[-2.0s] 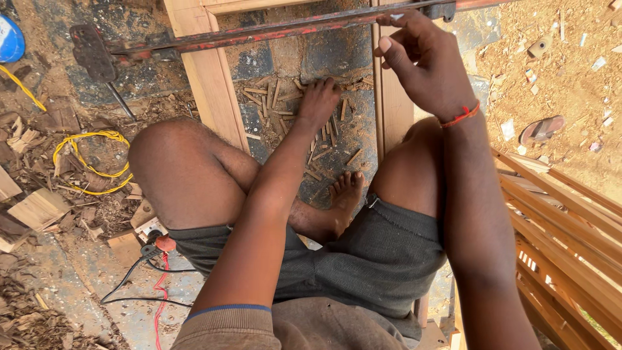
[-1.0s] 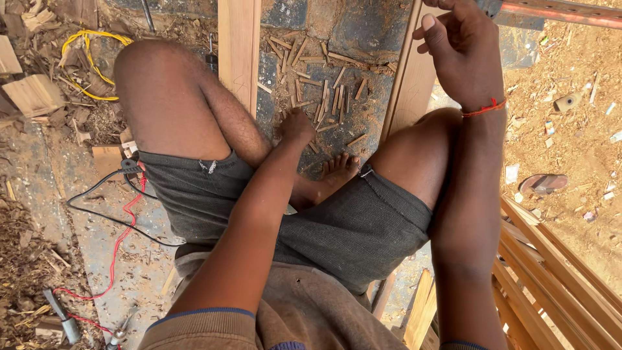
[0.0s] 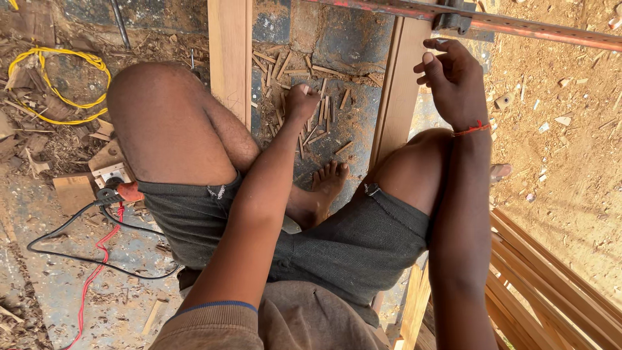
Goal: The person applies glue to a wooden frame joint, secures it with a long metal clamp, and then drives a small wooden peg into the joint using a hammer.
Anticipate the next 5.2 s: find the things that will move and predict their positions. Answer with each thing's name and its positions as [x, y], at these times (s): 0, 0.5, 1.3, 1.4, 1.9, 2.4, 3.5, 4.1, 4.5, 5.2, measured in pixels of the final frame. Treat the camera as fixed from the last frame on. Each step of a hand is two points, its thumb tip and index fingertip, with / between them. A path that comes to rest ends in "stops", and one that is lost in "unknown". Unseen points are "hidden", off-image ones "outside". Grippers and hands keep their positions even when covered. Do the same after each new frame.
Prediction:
bunch of small wooden pegs: [305, 89] [312, 88] [308, 124] [311, 117] [286, 100] [283, 84] [269, 74] [263, 104] [276, 111] [297, 123]
left hand: [316, 98]/[314, 96] [326, 89]/[323, 91] [314, 129]/[303, 114] [316, 123]/[307, 115] [293, 98]/[278, 93] [291, 86]/[280, 83] [276, 73]/[257, 72] [272, 98]/[270, 99] [324, 122]/[309, 114] [305, 116]/[301, 118]
right hand: [423, 56]/[424, 44] [427, 60]/[427, 48] [424, 56]/[423, 47] [423, 57]/[422, 48] [418, 57]/[417, 48] [415, 57]/[414, 48] [413, 56]/[412, 46] [415, 52]/[415, 41] [417, 49]/[417, 38] [414, 47]/[414, 37]

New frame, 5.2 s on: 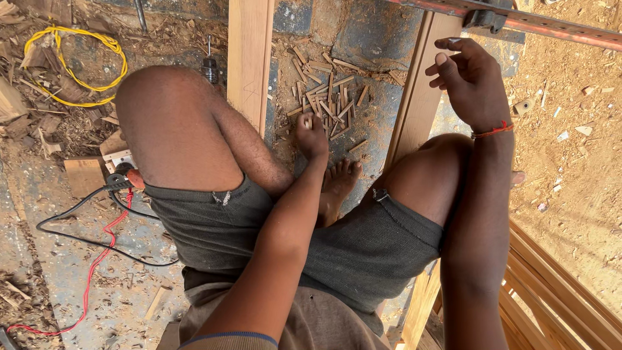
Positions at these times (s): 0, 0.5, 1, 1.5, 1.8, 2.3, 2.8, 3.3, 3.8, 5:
bunch of small wooden pegs: [308, 122] [309, 111] [294, 114] [317, 117] [294, 118] [299, 120] [313, 105] [311, 103] [320, 108] [328, 110]
left hand: [317, 116]/[312, 118] [316, 109]/[311, 104] [309, 109]/[302, 105] [322, 121]/[309, 111] [303, 122]/[290, 111] [306, 111]/[298, 115] [312, 106]/[310, 91] [314, 110]/[307, 98] [321, 107]/[314, 99] [330, 112]/[322, 101]

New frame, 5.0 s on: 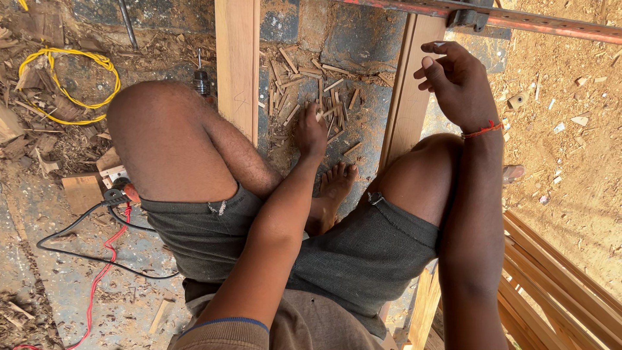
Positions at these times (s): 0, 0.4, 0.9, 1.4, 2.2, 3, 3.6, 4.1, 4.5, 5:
bunch of small wooden pegs: [319, 116] [329, 104] [322, 99] [329, 100] [299, 97] [317, 109] [322, 108] [329, 129] [313, 138] [296, 139]
left hand: [321, 118]/[313, 107] [335, 109]/[329, 87] [333, 102]/[328, 94] [341, 101]/[343, 94] [310, 93]/[305, 91] [327, 106]/[321, 108] [336, 107]/[330, 105] [332, 129]/[329, 132] [315, 137]/[308, 135] [308, 138]/[299, 138]

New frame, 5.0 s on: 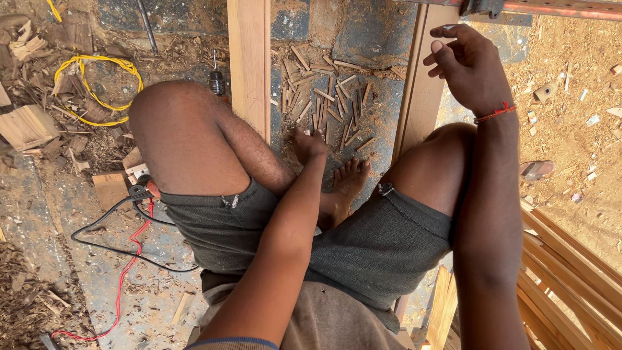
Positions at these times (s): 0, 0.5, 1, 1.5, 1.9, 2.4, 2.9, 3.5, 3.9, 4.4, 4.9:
bunch of small wooden pegs: [307, 133] [286, 113] [312, 117] [319, 92] [247, 13] [227, 1] outside outside outside outside outside
small wooden peg: hidden hidden hidden [359, 88] [353, 71] hidden hidden hidden hidden hidden hidden
small wooden peg: hidden hidden hidden hidden hidden hidden [280, 88] [320, 52] outside outside outside
left hand: [319, 132]/[310, 133] [295, 109]/[284, 106] [319, 104]/[316, 99] [343, 92]/[342, 88] outside unknown
right hand: [434, 47]/[434, 36] [436, 51]/[436, 40] [432, 55]/[432, 44] [364, 93]/[359, 82] [354, 69]/[356, 51] [280, 100]/[272, 87] [280, 93]/[285, 86] [327, 47]/[337, 32] outside outside outside

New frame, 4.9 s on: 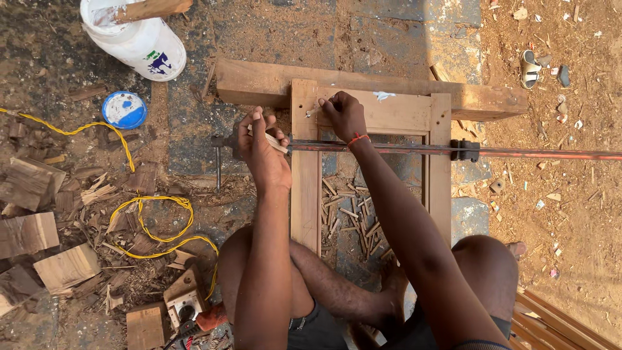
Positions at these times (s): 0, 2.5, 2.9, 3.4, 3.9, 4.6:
ball-peen hammer with wooden handle: hidden [616, 320] [323, 146] [319, 141] [326, 146] [395, 148]
bunch of small wooden pegs: [273, 143] [282, 115] [281, 113] [282, 109] [284, 111] [203, 108]
small wooden peg: [322, 102] [291, 118] [285, 118] [284, 114] [287, 118] [287, 129]
left hand: [256, 114]/[259, 111] [290, 116]/[284, 111] [288, 117]/[281, 110] [291, 115]/[285, 108] [291, 117]/[285, 111] [211, 92]/[203, 86]
right hand: [322, 101]/[331, 109] [578, 346]/[611, 323] [339, 204]/[345, 166] [339, 193]/[344, 152] [338, 195]/[344, 157] [361, 212]/[392, 190]

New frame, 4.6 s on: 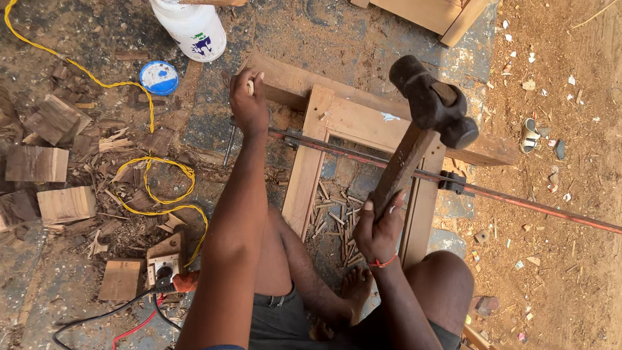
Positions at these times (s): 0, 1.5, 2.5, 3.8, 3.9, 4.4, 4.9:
ball-peen hammer with wooden handle: [410, 151] [385, 148] [339, 144] [362, 177] [365, 178] [364, 178] [369, 188]
bunch of small wooden pegs: [250, 87] [256, 85] [257, 82] [306, 101] hidden hidden hidden
left hand: [260, 76]/[255, 70] [267, 75]/[261, 71] [266, 73]/[261, 71] [305, 101]/[316, 90] [308, 104]/[323, 101] [315, 113]/[317, 112] [300, 121]/[305, 105]
right hand: [367, 203]/[400, 184] [355, 191]/[379, 166] [346, 185]/[362, 159] [359, 214]/[374, 187] [360, 213]/[376, 187] [356, 214]/[374, 188] [359, 224]/[378, 196]

